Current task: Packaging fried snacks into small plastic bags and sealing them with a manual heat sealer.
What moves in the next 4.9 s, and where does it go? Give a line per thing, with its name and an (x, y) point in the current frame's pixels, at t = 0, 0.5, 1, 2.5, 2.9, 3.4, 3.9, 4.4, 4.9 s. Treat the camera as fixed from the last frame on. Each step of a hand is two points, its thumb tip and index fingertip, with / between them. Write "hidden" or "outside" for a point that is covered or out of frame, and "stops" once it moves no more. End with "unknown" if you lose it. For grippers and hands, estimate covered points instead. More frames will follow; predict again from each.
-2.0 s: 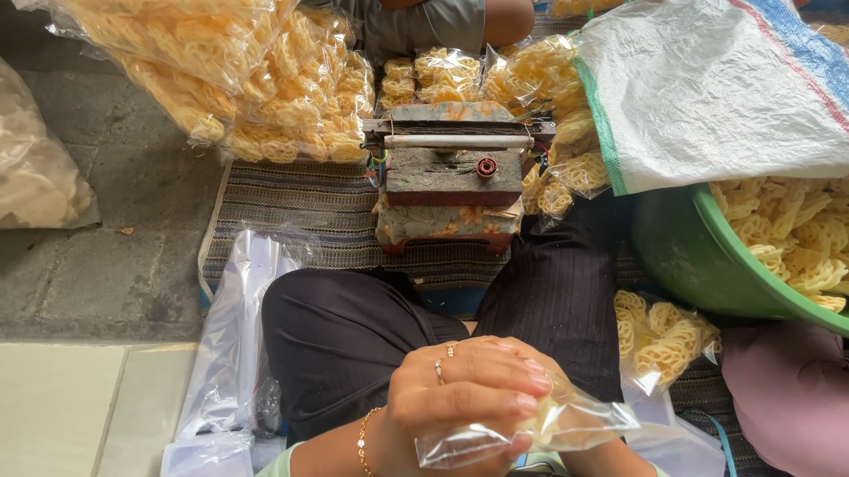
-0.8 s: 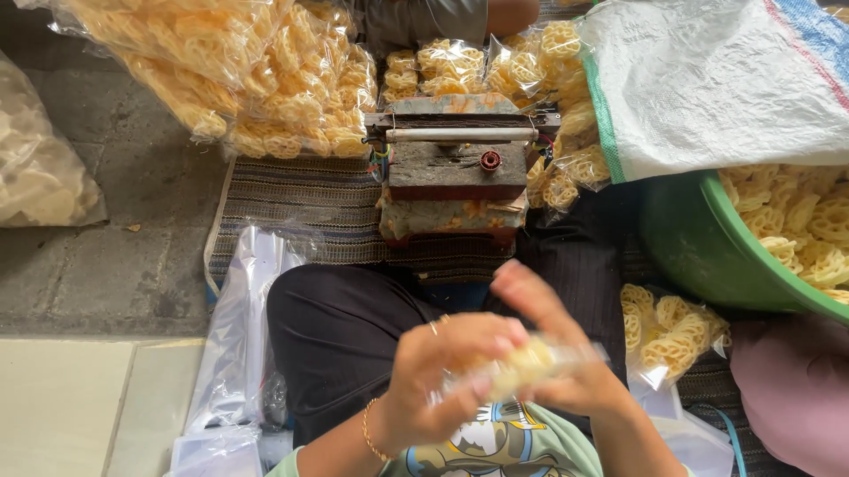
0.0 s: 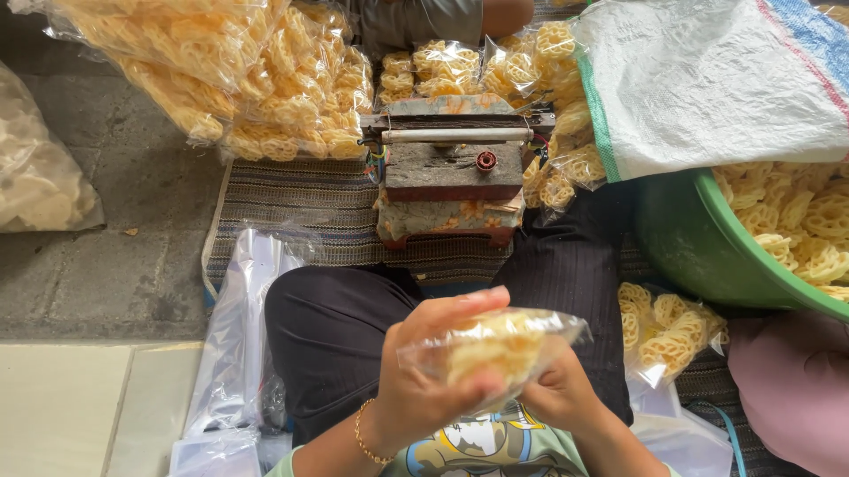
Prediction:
small clear bag of fried snacks: (495, 351) (458, 263) (465, 299) hidden hidden hidden hidden hidden hidden
small clear bag of fried snacks: (673, 344) (673, 344) (673, 344) (673, 344) (673, 344) (689, 347) (510, 373) (469, 390) (477, 380)
left hand: (493, 391)/(479, 313) (486, 322)/(427, 244) (460, 308)/(452, 267) (335, 309)/(316, 288) (335, 305)/(315, 285) (338, 306)/(319, 285) (501, 393)/(513, 332) (494, 393)/(496, 338) (486, 370)/(480, 314)
right hand: (505, 384)/(491, 349) (483, 349)/(489, 302) (488, 355)/(479, 315) outside (643, 350)/(679, 321) (695, 370)/(698, 353) (551, 359)/(531, 347) (511, 375)/(505, 357) (522, 350)/(517, 349)

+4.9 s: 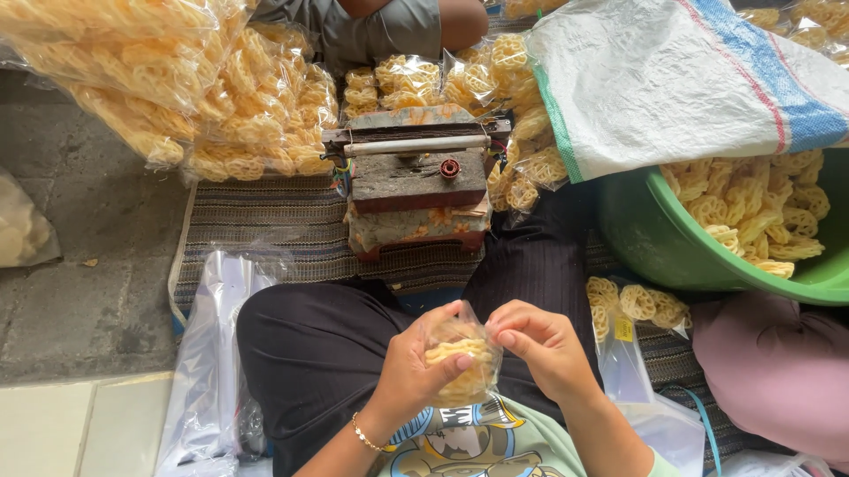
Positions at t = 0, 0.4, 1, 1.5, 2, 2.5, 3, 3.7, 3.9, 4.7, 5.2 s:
small clear bag of fried snacks: (459, 363) (448, 360) (432, 314) (407, 258) (410, 175) (411, 173) (409, 174) (368, 255) (390, 299) (416, 349) (494, 421)
left hand: (469, 362)/(461, 309) (440, 318)/(460, 294) (418, 305)/(419, 313) (403, 290)/(411, 270) (401, 178)/(406, 188) (385, 153)/(387, 157) (386, 154)/(387, 157) (383, 275)/(384, 267) (413, 302)/(413, 295) (359, 330)/(367, 298) (474, 461)/(470, 441)
right hand: (503, 340)/(498, 340) (518, 303)/(512, 287) (512, 309)/(516, 315) (496, 298)/(497, 295) (484, 168)/(479, 166) (465, 146)/(465, 149) (465, 149)/(466, 149) (460, 257)/(458, 256) (448, 292)/(442, 285) (442, 397)/(424, 338) (468, 394)/(448, 366)

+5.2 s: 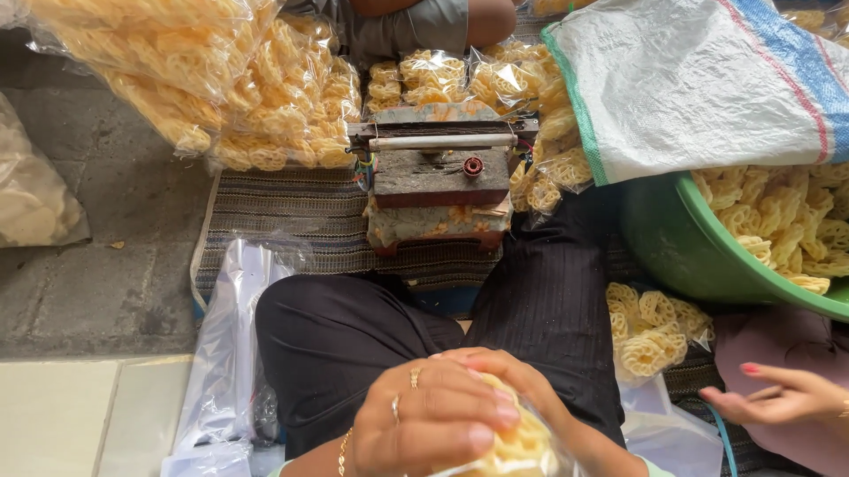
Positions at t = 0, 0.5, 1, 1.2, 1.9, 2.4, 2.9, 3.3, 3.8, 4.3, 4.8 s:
small clear bag of fried snacks: (511, 431) (429, 369) (472, 376) (519, 424) hidden hidden hidden hidden hidden hidden hidden
small clear bag of fried snacks: (650, 352) (650, 352) (650, 352) (650, 352) (650, 352) (654, 347) (657, 345) (562, 342) (476, 377) (466, 378) (463, 370)
left hand: (485, 467)/(482, 447) (432, 400)/(354, 286) (474, 400)/(452, 333) (512, 442)/(500, 409) (341, 333)/(319, 280) (332, 331)/(311, 287) (354, 333)/(329, 287) (466, 386)/(463, 311) (466, 398)/(472, 346) (475, 367)/(486, 345) (462, 346)/(476, 339)
right hand: (479, 397)/(460, 369) (489, 407)/(468, 338) (480, 404)/(472, 329) (496, 406)/(469, 356) (799, 229)/(763, 178) (622, 355)/(663, 331) (668, 371)/(673, 338) (611, 356)/(587, 332) (511, 369)/(516, 362) (502, 375)/(508, 369) (518, 342)/(517, 305)

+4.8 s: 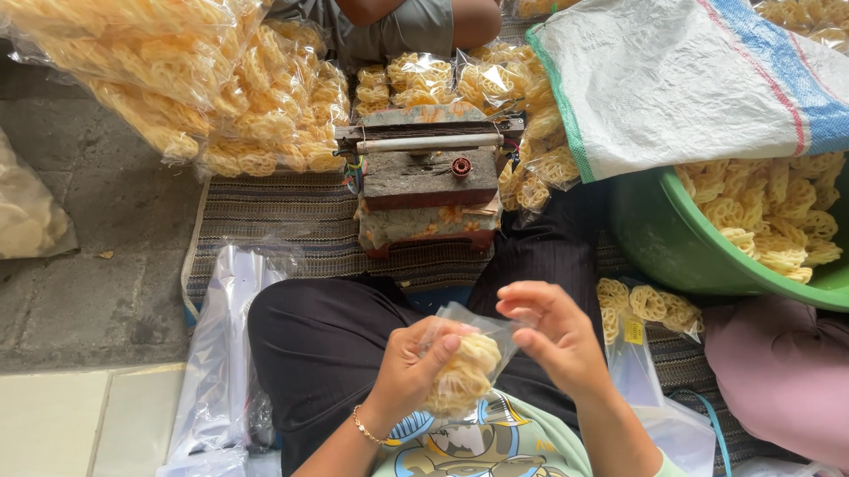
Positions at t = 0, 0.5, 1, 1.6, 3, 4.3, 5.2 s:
small clear bag of fried snacks: (459, 368) (462, 353) (472, 311) (470, 306) (438, 205) (436, 309) (436, 328)
left hand: (457, 344)/(472, 337) (439, 331)/(453, 311) (435, 305)/(437, 310) (428, 305)/(439, 289) (396, 158)/(397, 160) (420, 281)/(420, 275) (377, 297)/(379, 294)
right hand: (513, 339)/(511, 302) (536, 319)/(513, 322) (528, 309)/(532, 316) (515, 318)/(518, 317) (475, 151)/(476, 155) (469, 275)/(470, 259) (482, 367)/(470, 284)

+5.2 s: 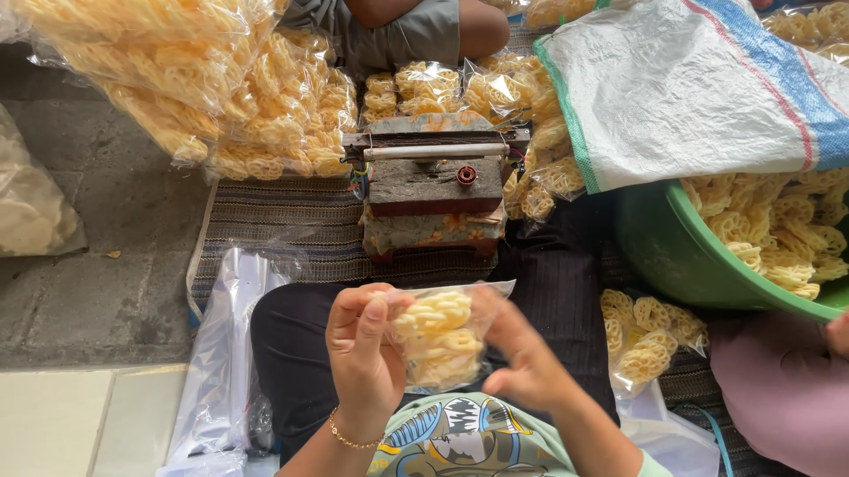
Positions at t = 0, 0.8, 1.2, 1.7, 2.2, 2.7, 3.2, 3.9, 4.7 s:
small clear bag of fried snacks: (439, 339) (511, 441) (443, 328) (440, 336) (444, 346) (560, 97) (531, 94) stops
small clear bag of fried snacks: (646, 358) (646, 358) (646, 358) (646, 358) (646, 358) (646, 358) (640, 348) (662, 339) (479, 394)
left hand: (380, 308)/(382, 305) (491, 448)/(485, 430) (408, 348)/(344, 267) (418, 322)/(413, 273) (422, 333)/(423, 277) (308, 325)/(288, 308) (301, 316)/(264, 299) (313, 321)/(281, 301) (486, 384)/(496, 352)
right hand: (484, 381)/(473, 296) (498, 464)/(473, 401) (482, 379)/(471, 322) (472, 365)/(459, 322) (474, 369)/(452, 342) (626, 211)/(604, 195) (609, 348)/(634, 323) (709, 346)/(696, 325) (504, 392)/(504, 374)

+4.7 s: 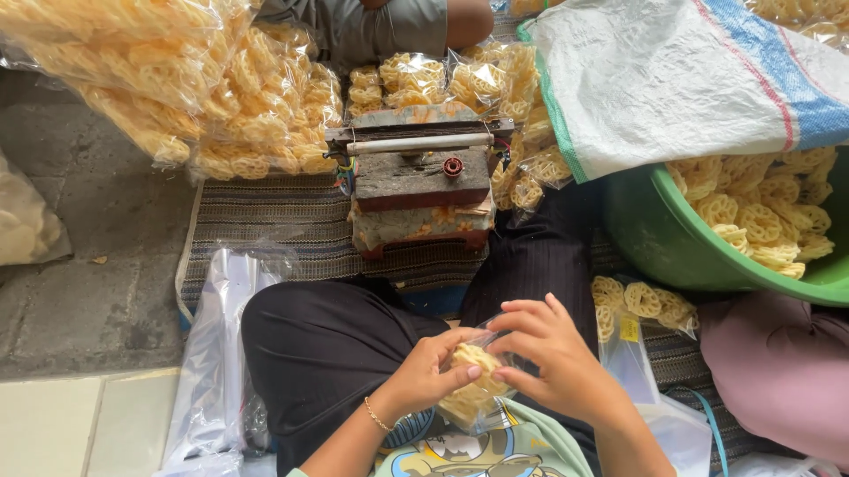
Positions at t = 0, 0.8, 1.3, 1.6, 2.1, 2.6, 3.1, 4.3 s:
small clear bag of fried snacks: (471, 382) (449, 386) (460, 361) (459, 352) (464, 324) (462, 320) (439, 255) (416, 196)
left hand: (478, 372)/(488, 340) (451, 390)/(477, 335) (466, 364)/(461, 310) (444, 327)/(450, 313) (433, 323)/(432, 320) (418, 316)/(432, 295) (414, 236)/(419, 240) (388, 158)/(391, 162)
right hand: (496, 380)/(496, 362) (518, 388)/(526, 383) (519, 335)/(507, 335) (532, 333)/(515, 330) (531, 326)/(533, 329) (520, 332)/(524, 327) (493, 234)/(492, 237) (468, 152)/(469, 156)

